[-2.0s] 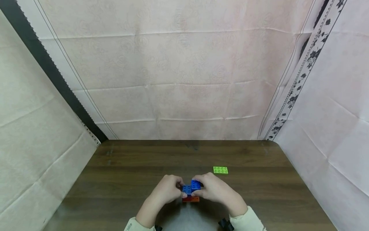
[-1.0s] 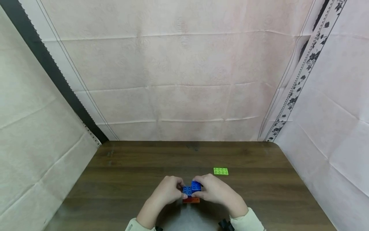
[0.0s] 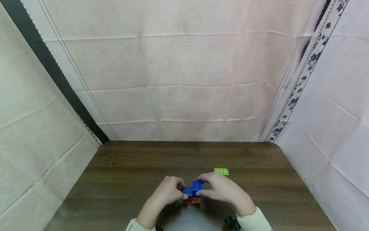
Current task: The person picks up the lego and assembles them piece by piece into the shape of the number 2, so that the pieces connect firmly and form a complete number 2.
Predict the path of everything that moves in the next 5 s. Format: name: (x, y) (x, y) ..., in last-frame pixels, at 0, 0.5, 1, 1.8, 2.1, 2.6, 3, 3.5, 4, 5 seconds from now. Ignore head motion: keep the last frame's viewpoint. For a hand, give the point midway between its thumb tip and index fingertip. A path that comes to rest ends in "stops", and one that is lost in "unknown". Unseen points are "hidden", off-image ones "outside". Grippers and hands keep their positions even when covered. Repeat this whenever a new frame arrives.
lime green lego plate: (221, 171) (221, 171) (220, 172) (220, 173) (220, 173) (220, 174) (220, 174) (220, 174) (220, 174) (208, 173)
right hand: (194, 188) (202, 185) (211, 174) (220, 175) (219, 175) (219, 175) (219, 176) (219, 176) (219, 176) (208, 176)

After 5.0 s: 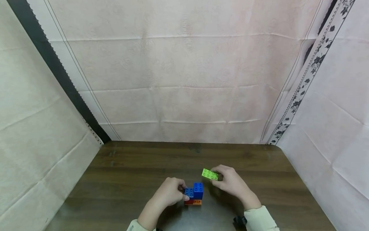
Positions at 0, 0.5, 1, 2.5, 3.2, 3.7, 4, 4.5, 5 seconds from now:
lime green lego plate: (210, 175) (203, 173) (200, 176) (195, 184) stops
right hand: (209, 177) (203, 175) (199, 178) (194, 187) stops

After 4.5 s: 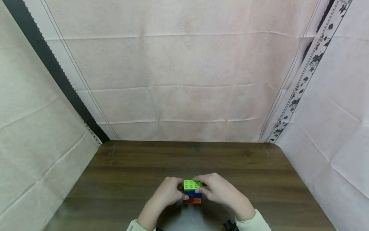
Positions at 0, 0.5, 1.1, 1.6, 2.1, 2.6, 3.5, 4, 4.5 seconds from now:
right hand: (192, 187) (192, 187) (192, 187) (193, 186) (193, 186) (197, 187) (200, 182) (199, 182) (198, 188)

